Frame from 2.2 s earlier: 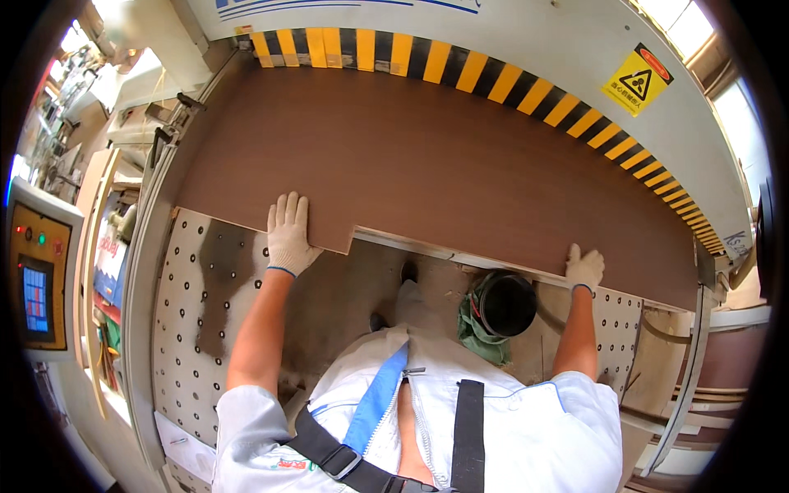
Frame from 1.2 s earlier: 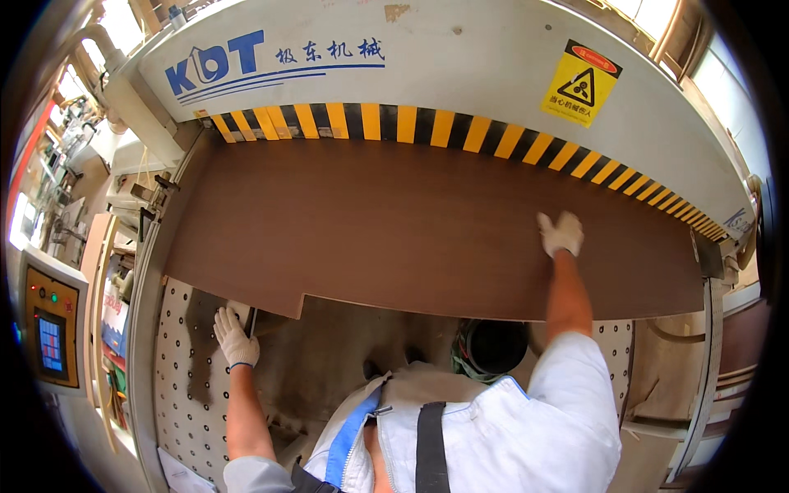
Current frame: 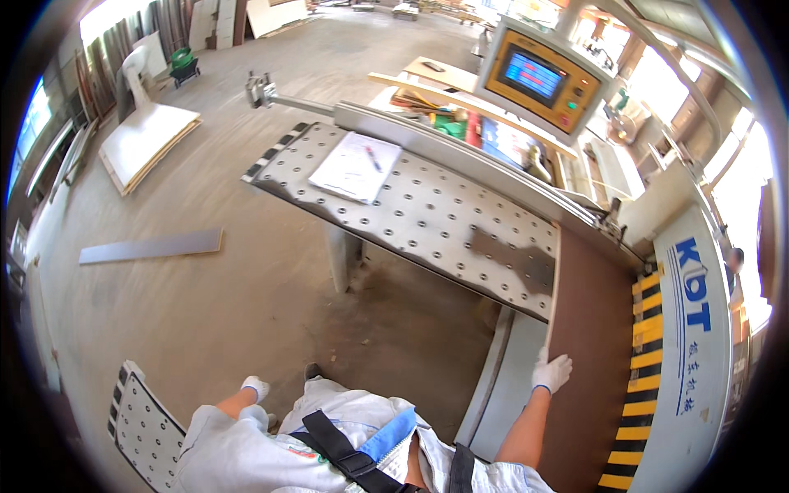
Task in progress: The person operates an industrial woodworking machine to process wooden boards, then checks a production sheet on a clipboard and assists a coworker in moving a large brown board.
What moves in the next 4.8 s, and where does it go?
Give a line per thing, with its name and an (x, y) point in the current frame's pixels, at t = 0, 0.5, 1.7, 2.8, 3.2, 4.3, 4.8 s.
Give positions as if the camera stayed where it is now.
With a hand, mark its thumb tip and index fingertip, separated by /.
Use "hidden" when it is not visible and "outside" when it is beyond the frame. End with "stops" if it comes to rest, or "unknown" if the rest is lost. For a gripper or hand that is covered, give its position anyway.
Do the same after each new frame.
left hand: (263, 396)/(261, 393) (246, 316)/(246, 311) (167, 174)/(168, 176) (285, 82)/(284, 84) (311, 76)/(311, 79) (362, 58)/(362, 61) (356, 60)/(354, 63)
right hand: (543, 350)/(567, 356) (299, 303)/(316, 293) (252, 176)/(261, 185) (304, 125)/(303, 132) (337, 104)/(338, 112) (375, 74)/(375, 80) (407, 61)/(408, 67)

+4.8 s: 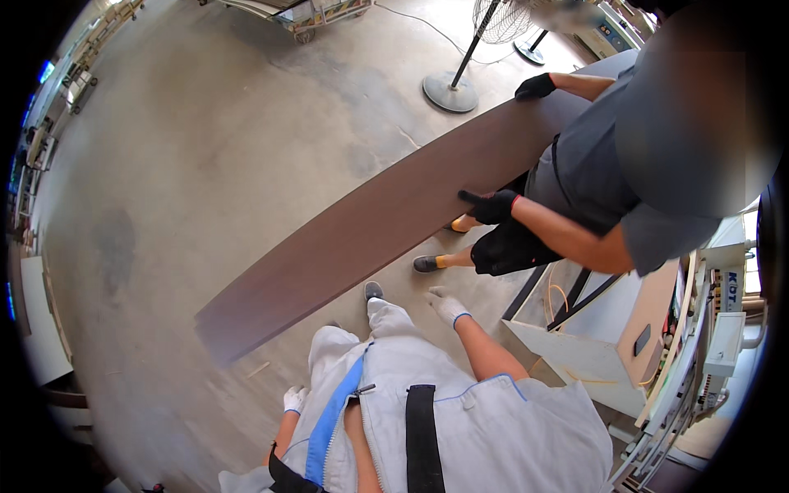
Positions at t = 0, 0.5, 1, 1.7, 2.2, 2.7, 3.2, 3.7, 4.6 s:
left hand: (308, 389)/(306, 388) (284, 355)/(283, 354) (286, 374)/(283, 370) (283, 370)/(284, 365) (315, 359)/(314, 352) (460, 427)/(460, 420) (506, 455)/(507, 452) (521, 479)/(521, 477) (581, 471)/(579, 467)
right hand: (424, 295)/(427, 290) (392, 288)/(396, 287) (418, 161)/(443, 129) (408, 355)/(417, 353) (397, 462)/(399, 458) outside outside outside outside

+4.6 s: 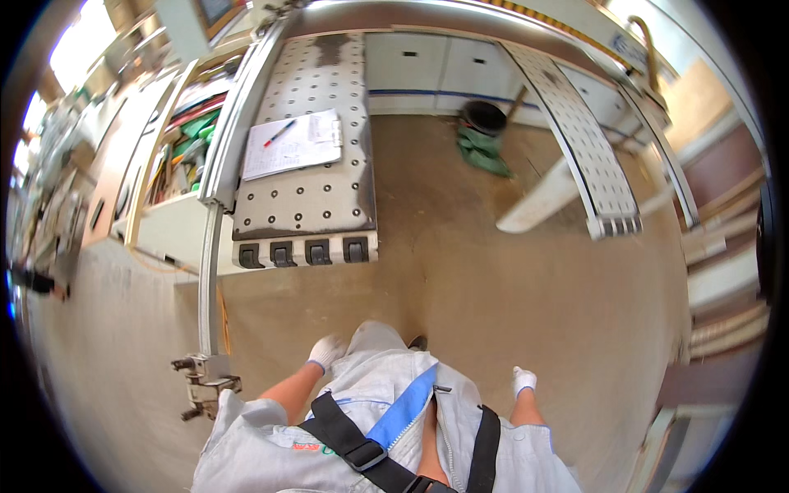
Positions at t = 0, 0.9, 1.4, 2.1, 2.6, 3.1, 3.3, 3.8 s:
left hand: (334, 355)/(334, 350) (370, 178)/(355, 158) (340, 175)/(319, 173) (330, 162)/(307, 165) (348, 189)/(332, 193) (346, 183)/(330, 186) stops
right hand: (501, 371)/(504, 375) (474, 195)/(474, 196) (355, 72)/(358, 62) (331, 81)/(330, 75) stops

